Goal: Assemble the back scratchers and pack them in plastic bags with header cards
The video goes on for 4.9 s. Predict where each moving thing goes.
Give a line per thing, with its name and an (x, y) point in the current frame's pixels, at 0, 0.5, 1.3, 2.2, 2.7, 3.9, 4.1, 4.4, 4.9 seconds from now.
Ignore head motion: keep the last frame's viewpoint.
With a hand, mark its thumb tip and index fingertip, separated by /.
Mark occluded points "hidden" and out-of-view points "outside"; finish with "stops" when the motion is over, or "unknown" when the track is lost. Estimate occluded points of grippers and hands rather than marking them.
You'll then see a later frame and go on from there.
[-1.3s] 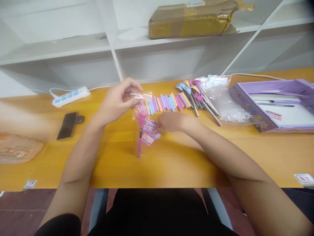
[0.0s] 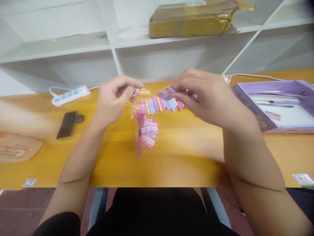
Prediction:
pink back scratcher in clear bag: (140, 123) (145, 125) (146, 129) (145, 128) (147, 129) (146, 130) (145, 129) (143, 129) (136, 120)
purple header card: (167, 93) (160, 84) (150, 96) (148, 105) (150, 105) (150, 103) (149, 103) (147, 104) (130, 85)
left hand: (136, 83)/(140, 90) (141, 89)/(151, 93) (139, 88)/(162, 93) (136, 89)/(152, 91) (144, 96)/(156, 94) (153, 109)/(150, 110) (150, 109)/(150, 108) (147, 110)/(148, 108) (133, 88)/(129, 87)
right hand: (172, 93)/(170, 99) (166, 90)/(171, 87) (166, 91)/(153, 91) (158, 102)/(147, 99) (155, 103)/(152, 85) (151, 108)/(152, 100) (150, 108)/(155, 110) (149, 108)/(156, 113) (134, 135)/(137, 130)

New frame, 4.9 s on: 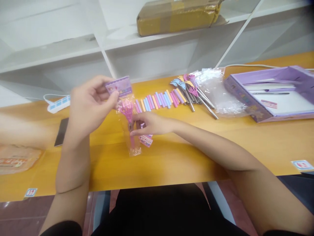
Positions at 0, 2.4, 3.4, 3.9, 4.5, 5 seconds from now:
pink handle grip: hidden (137, 111) (139, 112) (135, 113) (129, 111) (124, 95)
telescopic metal rod with pink claw: hidden hidden hidden hidden (203, 84) (223, 50)
left hand: (122, 90)/(120, 89) (119, 87)/(116, 81) (138, 110)/(142, 114) (136, 113)/(136, 114) (128, 115)/(124, 116) (121, 99)/(119, 104)
right hand: (129, 136)/(132, 131) (267, 86)/(268, 89) (195, 99)/(204, 96) (197, 95)/(203, 94) (205, 75)/(213, 80) (212, 38)/(207, 46)

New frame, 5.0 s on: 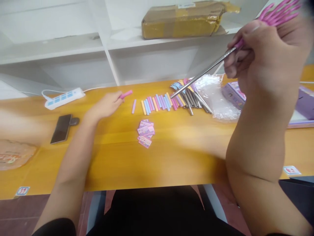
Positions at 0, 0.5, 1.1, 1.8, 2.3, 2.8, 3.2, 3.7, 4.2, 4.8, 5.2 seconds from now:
pink handle grip: (126, 95) (136, 99) (132, 93) (122, 86) (127, 93) (111, 88) (97, 91) (97, 93) (103, 95) (111, 99) (116, 102)
telescopic metal rod with pink claw: (223, 58) (210, 53) (203, 55) (197, 55) (195, 60) (173, 61) (159, 73) (154, 78) (159, 79) (152, 89) (148, 95)
left hand: (122, 99)/(120, 104) (130, 104)/(133, 112) (125, 99)/(133, 102) (116, 93)/(133, 79) (122, 95)/(138, 84) (115, 88)/(125, 80) (115, 89)/(111, 88) (119, 91)/(109, 89) (122, 93)/(116, 90) (133, 97)/(123, 95) (138, 100)/(129, 102)
right hand: (214, 45)/(209, 52) (245, 18)/(218, 42) (232, 32)/(213, 47) (235, 24)/(206, 45) (232, 29)/(199, 54) (199, 54)/(203, 29) (188, 67)/(180, 70) (179, 74)/(175, 78) (185, 71)/(168, 77) (165, 86)/(158, 90) (160, 93)/(153, 96)

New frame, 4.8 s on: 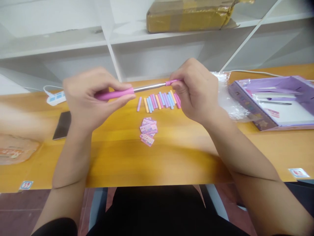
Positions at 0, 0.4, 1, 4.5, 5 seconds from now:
pink handle grip: (115, 94) (121, 97) (124, 96) (64, 76) (58, 75)
telescopic metal rod with pink claw: (158, 85) (154, 91) (154, 91) (174, 53) (176, 48)
left hand: (138, 93)/(127, 91) (143, 95)/(134, 98) (141, 95)/(135, 96) (60, 76)/(66, 80) (52, 72)/(59, 82)
right hand: (172, 82)/(163, 86) (167, 89)/(158, 93) (165, 89)/(158, 93) unknown

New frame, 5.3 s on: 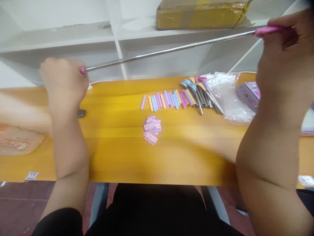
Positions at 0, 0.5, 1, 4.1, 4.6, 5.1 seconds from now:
pink handle grip: (82, 70) hidden hidden (60, 68) (65, 69) (96, 77)
telescopic metal rod with pink claw: (182, 48) (149, 97) (150, 97) (188, 38) (192, 36) (185, 52)
left hand: (73, 69)/(77, 76) (127, 100)/(129, 106) (126, 100)/(129, 106) (66, 65)/(69, 79) (70, 70)/(72, 81) (92, 80)/(97, 87)

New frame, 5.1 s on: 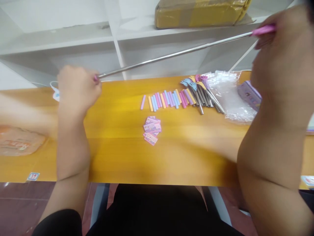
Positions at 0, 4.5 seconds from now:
pink handle grip: (96, 78) (123, 101)
telescopic metal rod with pink claw: (184, 52) (152, 98)
left hand: (92, 81)/(96, 88) (133, 101)/(134, 105)
right hand: (264, 24)/(258, 24) (170, 94)/(161, 97)

